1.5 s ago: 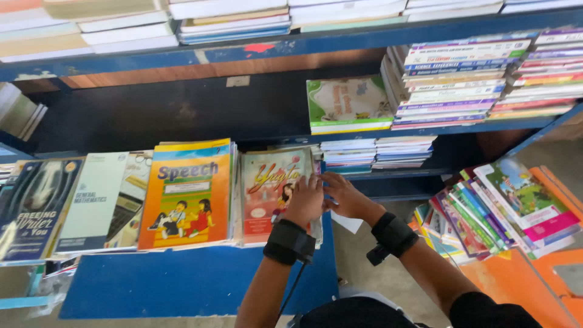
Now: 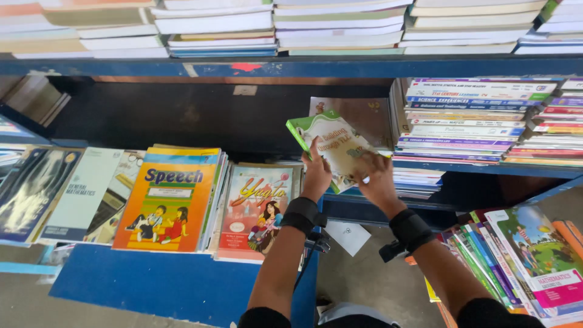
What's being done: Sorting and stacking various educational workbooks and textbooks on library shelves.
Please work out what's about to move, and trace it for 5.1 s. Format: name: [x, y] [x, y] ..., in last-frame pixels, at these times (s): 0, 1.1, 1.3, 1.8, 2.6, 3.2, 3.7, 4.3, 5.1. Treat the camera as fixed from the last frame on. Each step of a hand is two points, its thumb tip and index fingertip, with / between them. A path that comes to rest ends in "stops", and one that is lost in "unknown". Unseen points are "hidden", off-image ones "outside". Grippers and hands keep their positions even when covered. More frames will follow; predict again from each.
green and cream Skill Building through TLE book: [337, 150] [268, 205] [261, 207] [256, 214] [252, 214] [253, 207] [246, 171] stops
brown and white Salaguinto magazine: [357, 117] [357, 117] [357, 117] [357, 117] [357, 117] [357, 117] [357, 117] [357, 117] [345, 141]
left hand: [323, 162]/[313, 137] [244, 212]/[245, 192] [252, 226]/[238, 200] [243, 242]/[231, 217] [251, 252]/[243, 218] [260, 256]/[243, 214] [306, 204]/[301, 173] [338, 161]/[325, 141] [327, 149]/[323, 127]
right hand: [357, 173]/[358, 158] [298, 229]/[300, 213] [286, 240]/[290, 197] [280, 248]/[268, 217] [279, 201]/[270, 179] [278, 197]/[269, 176] [320, 192]/[313, 170] [373, 160]/[374, 133] [348, 174]/[345, 167]

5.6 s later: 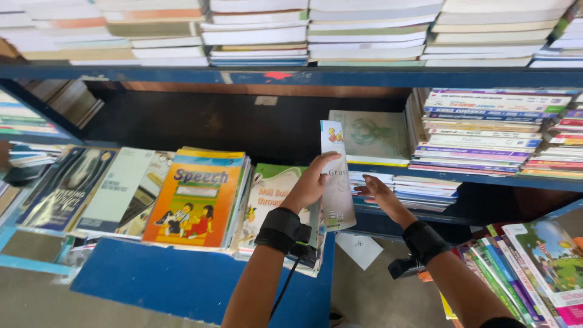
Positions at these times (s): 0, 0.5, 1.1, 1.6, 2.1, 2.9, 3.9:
brown and white Salaguinto magazine: [336, 175] [299, 207] [306, 206] [303, 206] [304, 204] [294, 204] [271, 214]
left hand: [326, 177]/[340, 156] [270, 205]/[273, 189] [277, 230]/[277, 206] [280, 230]/[269, 206] [280, 231]/[268, 208] [272, 233]/[268, 213] [367, 184]/[356, 164]
right hand: [367, 180]/[363, 177] [314, 232]/[312, 210] [286, 239]/[293, 215] [282, 233]/[286, 212] [280, 236]/[282, 217] [296, 250]/[292, 228] [400, 166]/[395, 146]

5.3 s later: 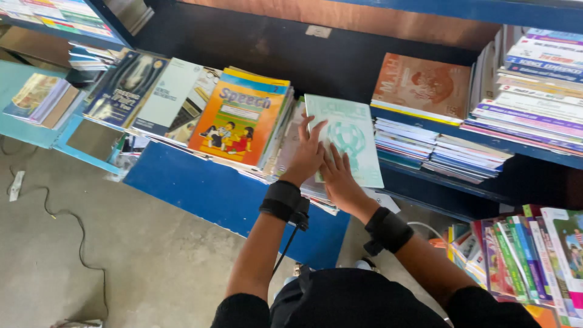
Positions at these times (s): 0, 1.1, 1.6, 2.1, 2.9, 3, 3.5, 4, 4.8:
pale green Science workbook with hot-air balloon: [343, 140] [318, 149] [313, 150] [320, 144] [331, 149] [331, 149] [331, 149] [331, 149] hidden
orange Math workbook: [424, 85] [424, 85] [424, 85] [424, 85] [424, 85] [424, 85] [429, 85] [426, 84] [341, 151]
left hand: [319, 144]/[326, 122] [290, 160]/[283, 141] [306, 167]/[290, 146] [338, 170]/[337, 150] [412, 141]/[399, 123] [411, 137]/[395, 121] [423, 123]/[403, 115] [412, 112]/[396, 93] [312, 161]/[302, 134]
right hand: [328, 182]/[318, 158] [337, 166]/[352, 149] [334, 167]/[348, 150] [347, 169]/[351, 146] [450, 132]/[457, 102] [449, 134]/[452, 108] [447, 138]/[440, 118] [449, 129]/[456, 114] [363, 169]/[375, 150]

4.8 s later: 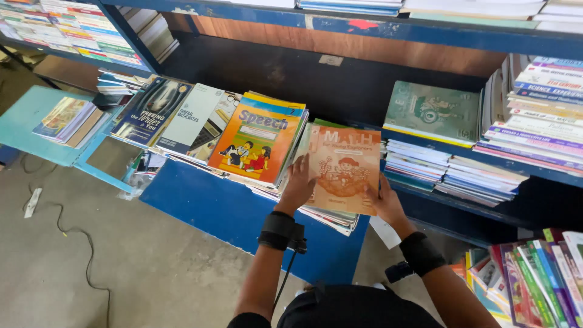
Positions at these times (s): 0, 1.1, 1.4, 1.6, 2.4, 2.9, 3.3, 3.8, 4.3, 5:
orange Math workbook: [343, 169] [327, 164] [321, 164] [321, 165] [336, 162] [336, 162] [336, 162] [336, 162] [336, 162] hidden
green Science Nursery workbook with magnifying glass: [434, 110] [434, 110] [434, 110] [434, 110] [434, 110] [434, 110] [424, 114] [414, 115] [399, 136] [333, 167]
left hand: [316, 179]/[307, 154] [312, 203]/[315, 184] [311, 206]/[313, 186] [312, 207]/[313, 186] [379, 210]/[387, 189] [407, 176]/[403, 160] [407, 148]/[401, 147] [406, 142]/[392, 139] [378, 151]/[368, 138] [305, 175]/[304, 158]
right hand: [365, 187]/[377, 170] [325, 198]/[332, 175] [323, 200]/[328, 177] [323, 199]/[328, 176] [392, 202]/[392, 182] [438, 157]/[442, 134] [446, 146]/[440, 133] [437, 153]/[433, 145] [430, 162]/[433, 151] [353, 195]/[350, 182]

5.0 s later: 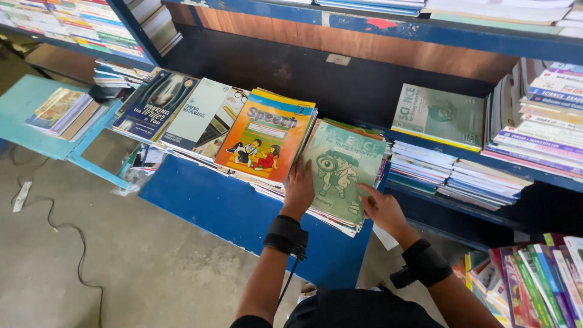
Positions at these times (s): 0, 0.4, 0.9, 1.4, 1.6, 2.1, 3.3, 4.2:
green Science Kindergarten 1 workbook with diver: [439, 115] [439, 115] [439, 115] [439, 115] [439, 115] [439, 115] [420, 121] [386, 162]
left hand: [309, 178]/[309, 161] [305, 181]/[311, 164] [305, 181]/[314, 169] [342, 186]/[349, 174] [384, 192]/[392, 180] [425, 165]/[427, 150] [425, 153]/[422, 142] [359, 175]/[350, 159]
right hand: [361, 200]/[357, 185] [358, 194]/[353, 180] [357, 194]/[351, 178] [367, 201]/[359, 187] [395, 199]/[392, 186] [446, 169]/[451, 147] [447, 158]/[444, 146] [417, 183]/[417, 178]

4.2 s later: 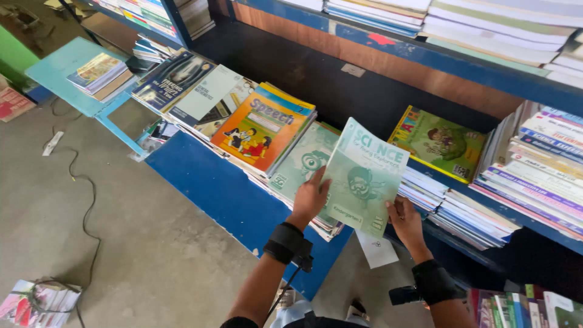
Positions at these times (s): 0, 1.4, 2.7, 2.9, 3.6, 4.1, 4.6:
green Science Kindergarten 1 workbook with diver: [363, 178] [310, 167] stops
left hand: [329, 182]/[324, 166] [295, 208]/[305, 180] [308, 214]/[315, 182] [338, 218]/[344, 182] [420, 191]/[401, 166] [420, 177]/[393, 158] [415, 179]/[392, 162]
right hand: [388, 204]/[390, 200] [306, 195]/[311, 180] [316, 201]/[318, 180] [339, 206]/[346, 181] [432, 191]/[438, 166] [439, 177]/[439, 164] [428, 180]/[440, 153]

